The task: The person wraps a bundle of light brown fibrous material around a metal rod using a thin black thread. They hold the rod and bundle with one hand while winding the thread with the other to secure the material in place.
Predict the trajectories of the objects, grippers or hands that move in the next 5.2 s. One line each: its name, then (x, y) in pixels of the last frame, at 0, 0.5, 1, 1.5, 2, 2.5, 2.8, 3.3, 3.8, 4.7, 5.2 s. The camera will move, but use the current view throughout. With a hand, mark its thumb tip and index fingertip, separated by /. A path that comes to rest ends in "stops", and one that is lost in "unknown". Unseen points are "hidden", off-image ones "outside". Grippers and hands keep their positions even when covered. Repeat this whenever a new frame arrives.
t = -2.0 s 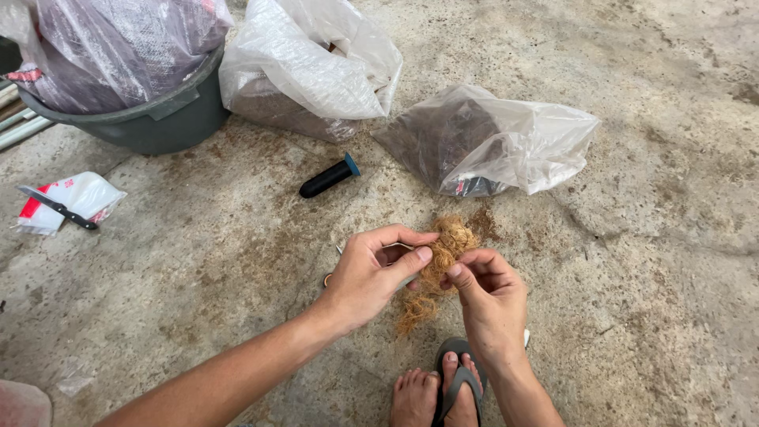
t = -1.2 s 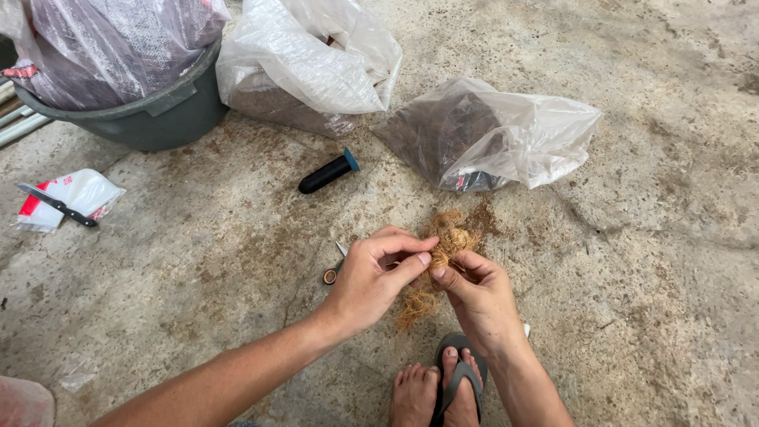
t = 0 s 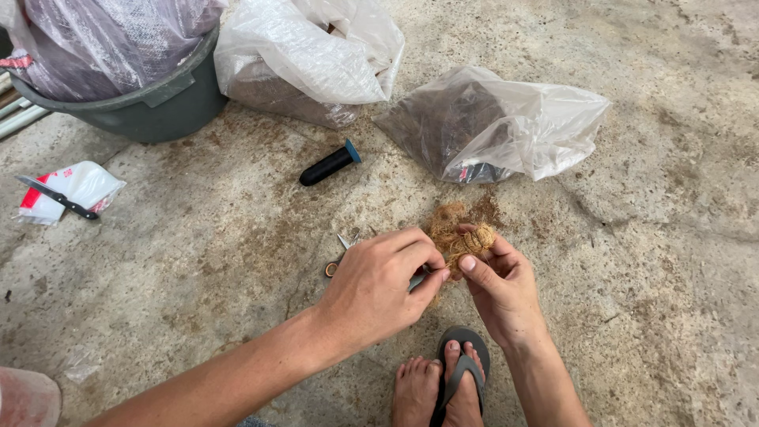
left hand: (443, 277)/(433, 270) (435, 260)/(431, 258) (435, 266)/(444, 255) (436, 262)/(446, 256) (437, 262)/(436, 259) (434, 284)/(454, 254) (441, 273)/(445, 260) (438, 278)/(444, 257) (433, 284)/(413, 263) (433, 256)/(449, 247) (436, 271)/(444, 261)
right hand: (466, 259)/(462, 227) (458, 272)/(453, 244) (451, 282)/(450, 249) (451, 274)/(452, 250) (452, 276)/(454, 255) (464, 264)/(461, 241) (452, 269)/(450, 259) (456, 272)/(454, 257) (457, 268)/(459, 241) (455, 271)/(458, 246) (451, 274)/(453, 255)

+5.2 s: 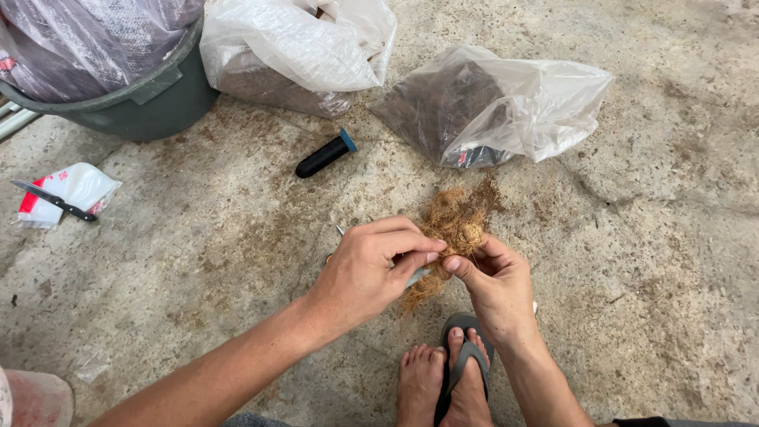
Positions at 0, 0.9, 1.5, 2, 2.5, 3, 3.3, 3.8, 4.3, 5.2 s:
long pale grey rod: (416, 276) hidden hidden (285, 392) (346, 327) (396, 272) (221, 336) (214, 276) (210, 269) (174, 324)
light brown fiber bundle: (459, 241) (455, 226) (459, 227) (464, 236) (468, 242) (445, 235) (455, 246) (462, 315) (460, 320) (444, 258)
left hand: (431, 259)/(439, 249) (428, 244)/(432, 227) (432, 245)/(437, 232) (435, 254)/(442, 243) (441, 259)/(445, 252) (416, 243)/(428, 238) (427, 261)/(432, 244) (435, 314)/(438, 307) (433, 312)/(433, 306) (420, 279)/(421, 263)
right hand: (448, 262)/(450, 242) (437, 274)/(469, 243) (444, 263)/(456, 258) (453, 256)/(473, 225) (479, 272)/(471, 220) (462, 257)/(463, 242) (448, 269)/(463, 275) (456, 261)/(453, 249) (449, 313)/(452, 306) (448, 260)/(431, 250)

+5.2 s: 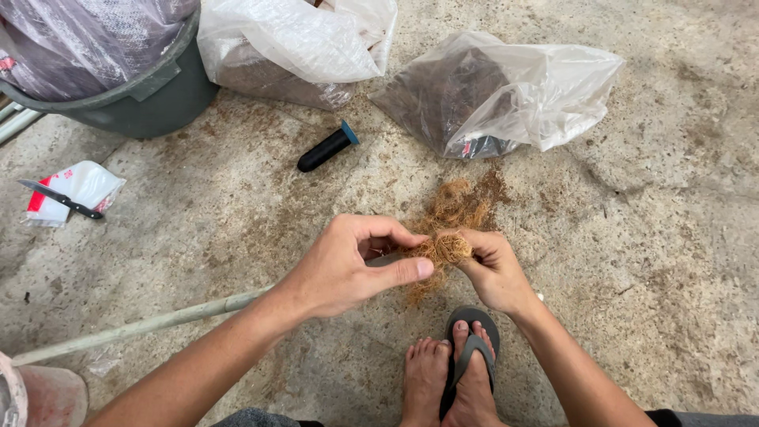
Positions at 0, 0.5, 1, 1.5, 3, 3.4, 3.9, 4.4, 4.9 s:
long pale grey rod: (178, 317) (177, 316) (215, 284) (217, 286) (218, 278) (217, 283) (97, 416) (153, 379) (199, 347)
light brown fiber bundle: (446, 249) (437, 241) (443, 290) (462, 290) (478, 302) (490, 308) (461, 251) (465, 226) (458, 219)
left hand: (422, 271)/(423, 255) (415, 261)/(416, 237) (445, 309)/(445, 295) (446, 306)/(451, 288) (453, 318)/(454, 299) (463, 327)/(463, 303) (446, 267)/(449, 256) (439, 243)/(446, 229) (434, 245)/(435, 229)
right hand: (451, 252)/(433, 242) (443, 277)/(440, 271) (476, 294)/(471, 291) (500, 294)/(497, 305) (511, 291)/(478, 268) (486, 273)/(478, 278) (453, 275)/(453, 275) (452, 249)/(466, 264) (453, 250)/(458, 251)

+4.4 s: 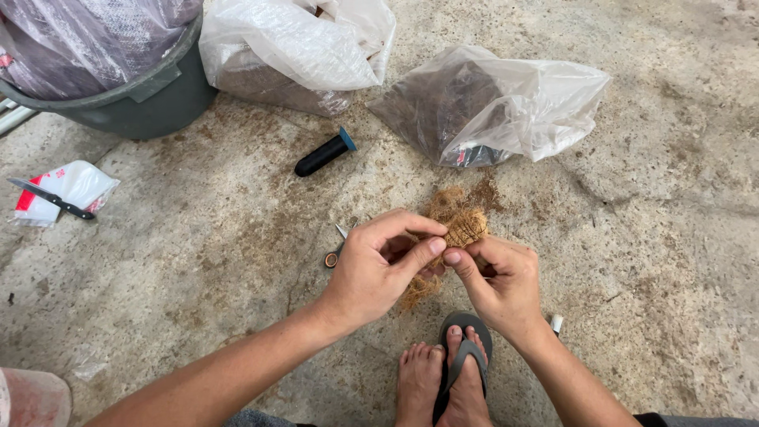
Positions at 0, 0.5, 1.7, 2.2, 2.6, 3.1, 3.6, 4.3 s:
long pale grey rod: (152, 378) (199, 347) (221, 295) (205, 332) (209, 333) (186, 338) (156, 345) (404, 265)
light brown fiber bundle: (463, 230) (456, 223) (494, 304) (470, 284) (445, 278) (422, 226) (448, 235) (454, 222)
white spool of black thread: (556, 325) (556, 325) (556, 325) (556, 325) (556, 325) (593, 359) (584, 358) (584, 358)
left hand: (438, 246)/(444, 233) (433, 248)/(434, 232) (461, 318)/(462, 308) (442, 302)/(453, 278) (427, 287)/(433, 273) (403, 240)/(412, 218) (422, 247)/(431, 227) (430, 235)/(432, 222)
right hand: (449, 253)/(462, 268) (450, 254)/(455, 255) (513, 248)/(485, 257) (472, 289)/(464, 290) (512, 338)/(500, 296) (577, 348)/(577, 323) (522, 212)/(506, 202) (450, 247)/(459, 253)

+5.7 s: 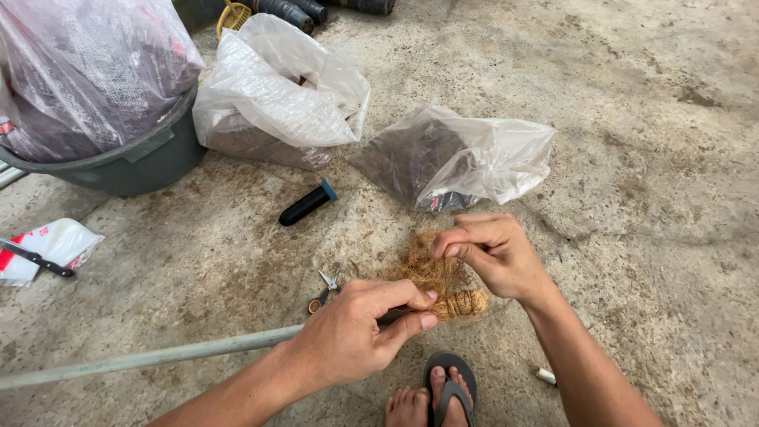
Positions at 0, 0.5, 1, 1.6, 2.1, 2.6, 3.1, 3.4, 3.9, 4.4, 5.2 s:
long pale grey rod: (196, 351) (168, 372) (162, 335) (159, 302) (180, 361) (207, 363) (211, 352) (216, 358) (206, 359) (383, 280) (386, 300)
light brown fiber bundle: (458, 305) (435, 272) (438, 282) (473, 319) (433, 261) (425, 256) (439, 248) (442, 251) (441, 251) (442, 248) (438, 253)
left hand: (433, 321)/(426, 309) (418, 294)/(413, 283) (417, 299)/(411, 296) (445, 332)/(437, 318) (410, 286)/(409, 272) (405, 284)/(400, 254) (418, 281)/(407, 266) (418, 275)/(411, 264) (417, 275)/(415, 268) (417, 274)/(417, 262) (410, 268)/(411, 270)
right hand: (450, 248)/(439, 252) (440, 300)/(434, 293) (462, 321)/(442, 306) (465, 271)/(450, 281) (438, 284)/(435, 269) (425, 273)/(422, 259) (442, 266)/(457, 285) (443, 267)/(457, 286) (441, 271)/(454, 288) (434, 273)/(440, 276) (433, 279)/(440, 272)

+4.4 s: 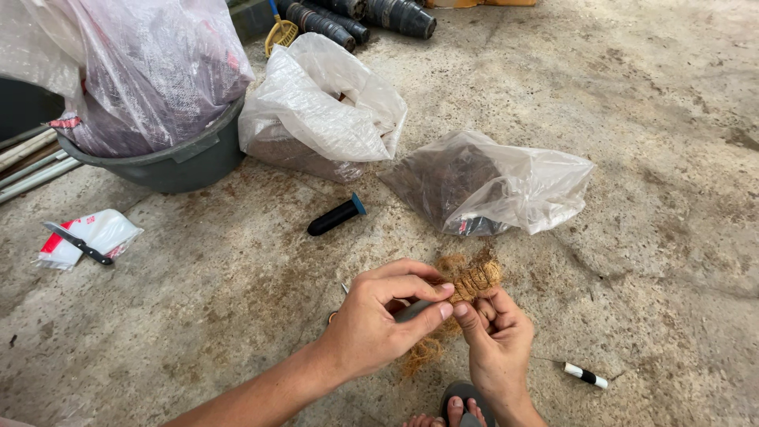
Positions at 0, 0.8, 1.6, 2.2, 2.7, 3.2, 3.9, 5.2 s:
long pale grey rod: (410, 312) (411, 333) (295, 350) (202, 364) (217, 347) (218, 348) (414, 314) (241, 332)
light brown fiber bundle: (472, 282) (467, 287) (457, 286) (451, 304) (476, 346) (477, 334) (460, 293) (482, 388)
left hand: (446, 309)/(447, 297) (438, 301)/(439, 303) (429, 304)/(432, 298) (419, 322)/(425, 315) (443, 360)/(444, 358) (439, 353)/(437, 347) (434, 326)/(434, 300) (445, 393)/(453, 376)
right hand: (460, 306)/(466, 310) (458, 313)/(465, 306) (450, 308)/(450, 313) (466, 364)/(443, 335) (477, 315)/(462, 322) (461, 323)/(456, 321) (450, 311)/(452, 317) (481, 325)/(467, 331)

